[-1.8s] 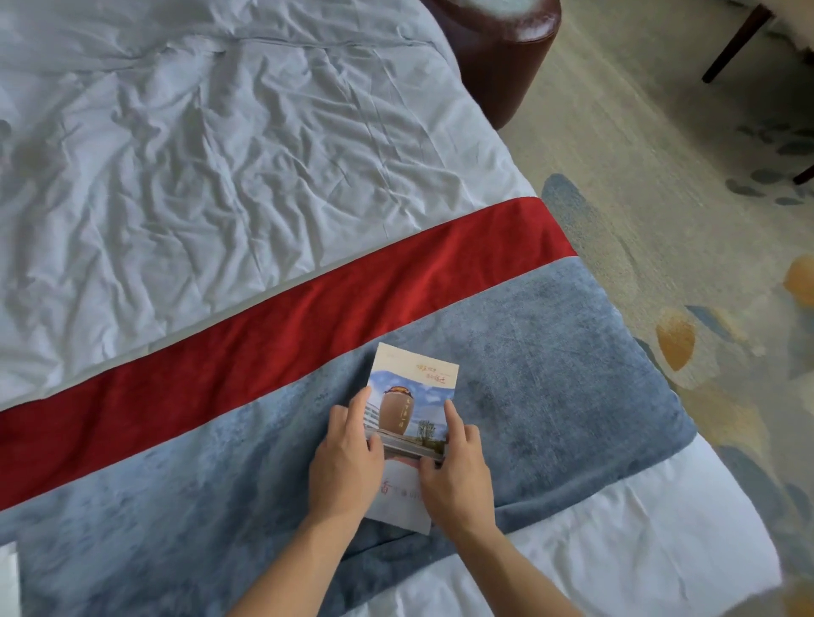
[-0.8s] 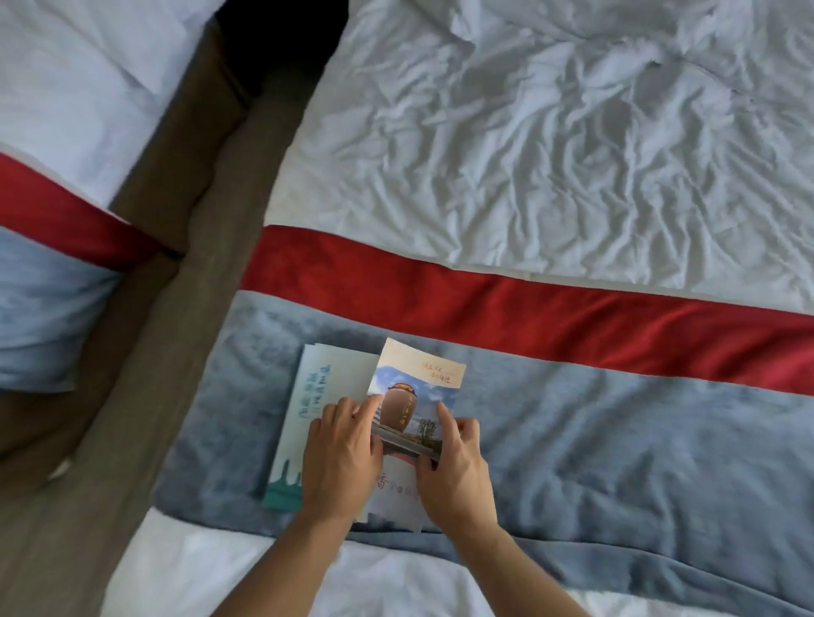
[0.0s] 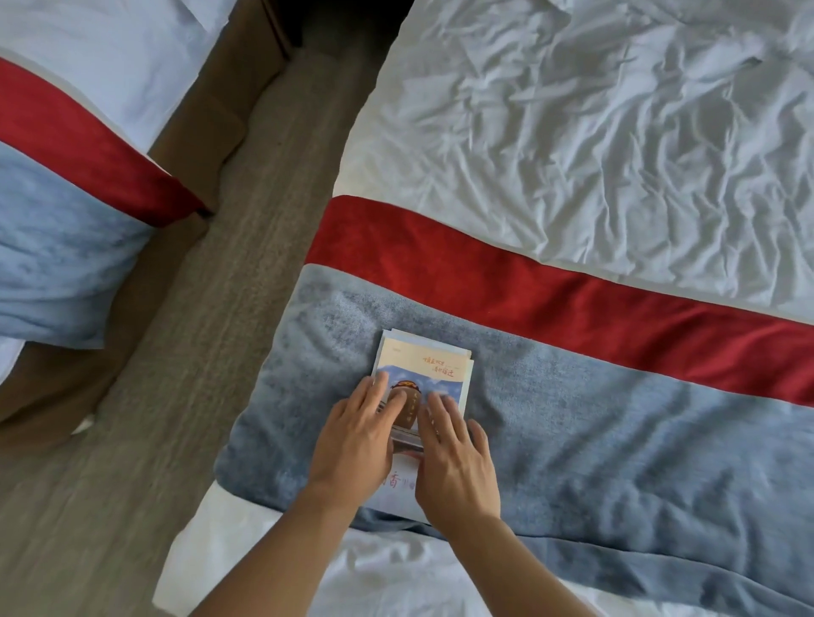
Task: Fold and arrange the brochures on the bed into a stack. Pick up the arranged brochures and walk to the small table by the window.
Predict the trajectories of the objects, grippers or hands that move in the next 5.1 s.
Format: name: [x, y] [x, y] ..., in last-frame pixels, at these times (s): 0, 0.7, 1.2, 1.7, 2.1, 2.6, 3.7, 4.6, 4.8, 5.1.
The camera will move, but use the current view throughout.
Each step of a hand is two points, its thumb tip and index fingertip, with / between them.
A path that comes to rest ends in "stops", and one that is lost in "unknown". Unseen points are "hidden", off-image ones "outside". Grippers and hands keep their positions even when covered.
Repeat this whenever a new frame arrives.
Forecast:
brochure bundle with brown jar photo cover: [413, 429] [410, 429] [414, 428] [433, 346] [436, 351] [466, 374] hidden hidden hidden hidden
white and teal brochure stack: [413, 420] [413, 420] [414, 421] [432, 323] [436, 331] hidden hidden hidden hidden hidden
left hand: [380, 440]/[398, 394] [381, 416]/[370, 383] [378, 408]/[379, 391] [392, 347]/[386, 328] [397, 347]/[393, 332] [433, 355]/[423, 291] unknown
right hand: [432, 467]/[428, 410] [431, 438]/[463, 406] [438, 440]/[452, 419] [460, 367]/[482, 350] [464, 370]/[479, 354] [500, 384]/[543, 316] unknown

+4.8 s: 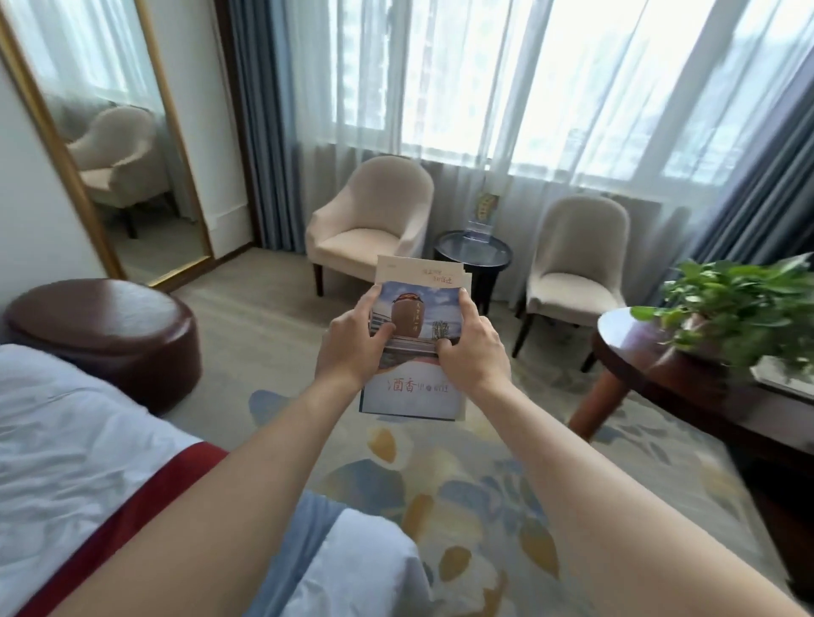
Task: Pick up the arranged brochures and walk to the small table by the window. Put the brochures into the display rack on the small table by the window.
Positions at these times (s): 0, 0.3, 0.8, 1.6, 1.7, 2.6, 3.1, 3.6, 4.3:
brochure bundle with brown jar photo cover: [417, 337] [515, 310] [535, 265] [506, 226] [502, 221] [485, 200] [482, 196] [477, 213] [470, 241]
left hand: [398, 321]/[383, 278] [497, 293]/[486, 254] [520, 253]/[514, 223] [495, 215]/[490, 196] [492, 212]/[487, 195] [478, 193]/[475, 182] [476, 192]/[473, 184] [469, 211]/[468, 204] [464, 240]/[463, 235]
right hand: [455, 334]/[474, 283] [543, 311]/[564, 272] [554, 266]/[572, 238] [517, 223]/[529, 206] [514, 220]/[525, 203] [492, 198]/[503, 188] [489, 196]/[497, 188] [483, 213]/[490, 207] [475, 242]/[482, 238]

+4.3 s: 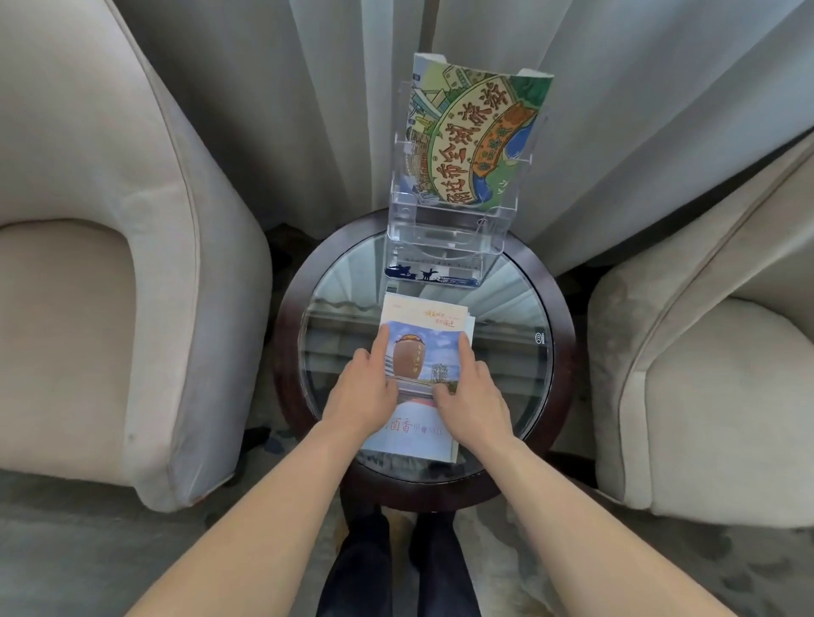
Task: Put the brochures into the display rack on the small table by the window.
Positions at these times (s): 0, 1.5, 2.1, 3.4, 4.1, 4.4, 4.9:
brochure bundle with brown jar photo cover: [417, 375] [418, 376] [420, 377] [437, 307] [471, 163] [475, 132] [457, 181]
left hand: [390, 377]/[381, 323] [406, 368]/[394, 329] [410, 363]/[382, 331] [405, 292]/[405, 282] [431, 118]/[429, 111] [436, 82]/[433, 76] [425, 142]/[419, 135]
right hand: [438, 382]/[463, 332] [446, 377]/[469, 337] [446, 370]/[464, 354] [480, 303]/[491, 288] [540, 139]/[560, 121] [545, 101]/[565, 82] [513, 156]/[524, 139]

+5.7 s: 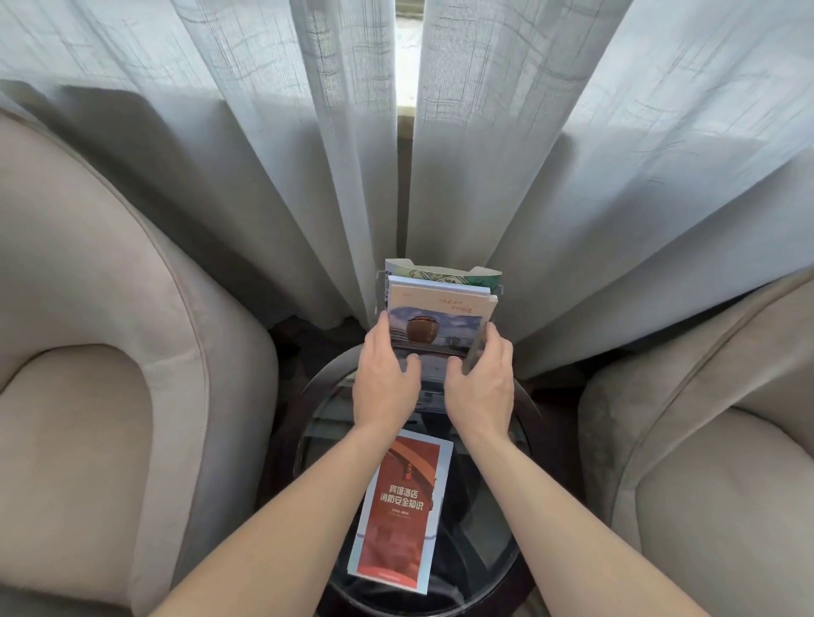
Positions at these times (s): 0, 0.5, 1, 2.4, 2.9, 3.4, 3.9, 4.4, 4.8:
brochure bundle with brown jar photo cover: [434, 336] [435, 333] [437, 332] [440, 310] stops
brochure bundle with red cover: [401, 509] [401, 509] [401, 509] [402, 502] [408, 498] [411, 429] [423, 415] [435, 340] [435, 360]
left hand: [411, 350]/[387, 311] [411, 351]/[384, 312] [411, 355]/[391, 315] [388, 470]/[377, 456] [380, 467]/[387, 456] [373, 413]/[377, 407] [380, 411]/[387, 411] [387, 338]/[395, 337] [392, 358]/[400, 353]
right hand: [454, 354]/[487, 322] [453, 355]/[485, 322] [448, 357]/[477, 322] [426, 493]/[431, 486] [426, 489]/[438, 472] [434, 439]/[444, 439] [446, 430]/[450, 432] [463, 349]/[468, 347] [458, 370]/[464, 368]

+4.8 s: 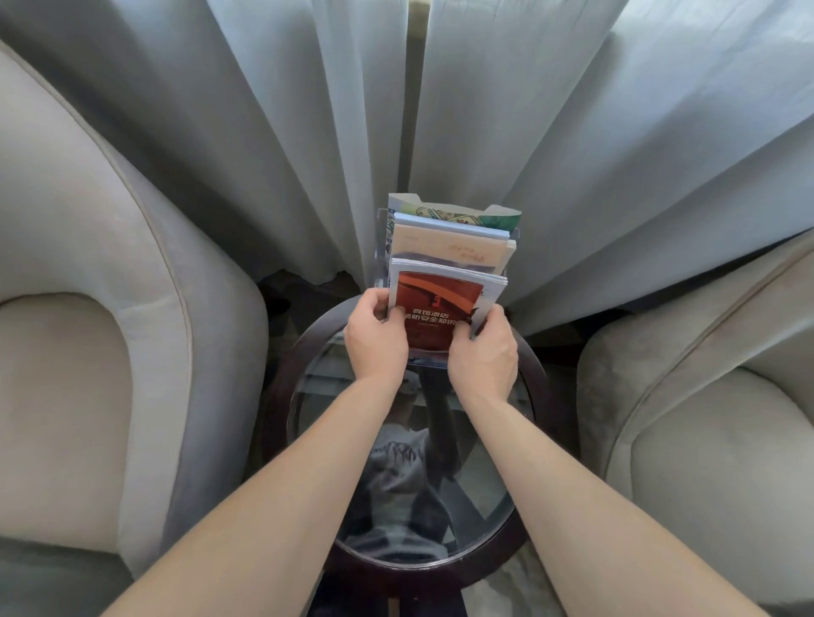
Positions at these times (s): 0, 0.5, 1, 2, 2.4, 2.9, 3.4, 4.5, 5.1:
left hand: [394, 307]/[404, 301] [397, 329]/[381, 291] [406, 339]/[387, 300] [413, 345]/[396, 307] [412, 338]/[385, 296] [410, 326]/[388, 281] [411, 318]/[383, 270] [423, 280]/[427, 223] [410, 275]/[395, 234]
right hand: [466, 321]/[473, 320] [449, 328]/[486, 297] [452, 333]/[483, 305] [449, 344]/[469, 307] [455, 345]/[490, 311] [458, 326]/[489, 291] [460, 323]/[497, 284] [465, 293]/[478, 233] [476, 278]/[515, 248]

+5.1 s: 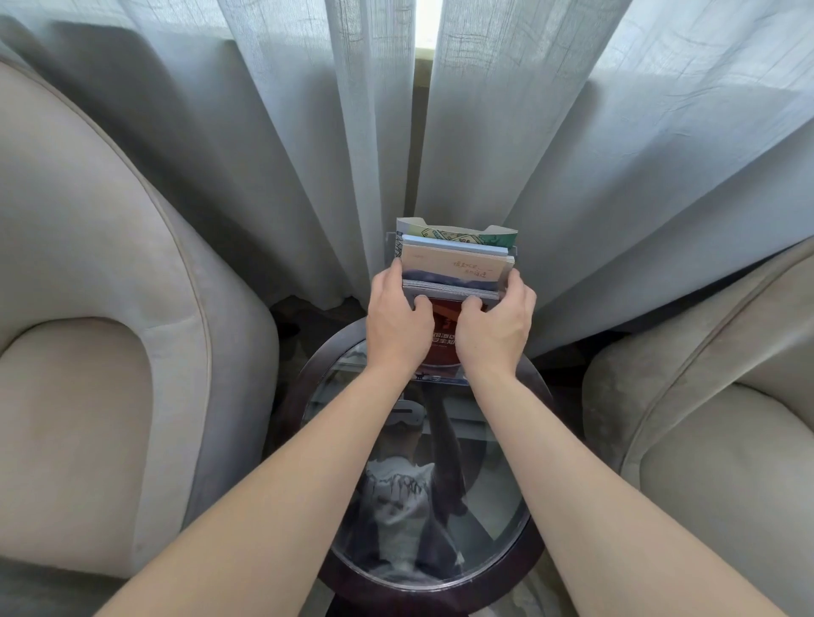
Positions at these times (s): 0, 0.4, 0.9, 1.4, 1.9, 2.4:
brochure bundle with red cover: [445, 326] [445, 326] [445, 326] [461, 337] [463, 333] [470, 334]
left hand: [416, 293]/[401, 256] [419, 292]/[403, 255] [423, 313]/[394, 281] [434, 334]/[428, 305] [439, 353]/[421, 309] [455, 352]/[412, 305]
right hand: [478, 295]/[513, 267] [486, 296]/[518, 267] [481, 321]/[518, 298] [482, 339]/[507, 308] [471, 353]/[496, 321] [482, 352]/[504, 319]

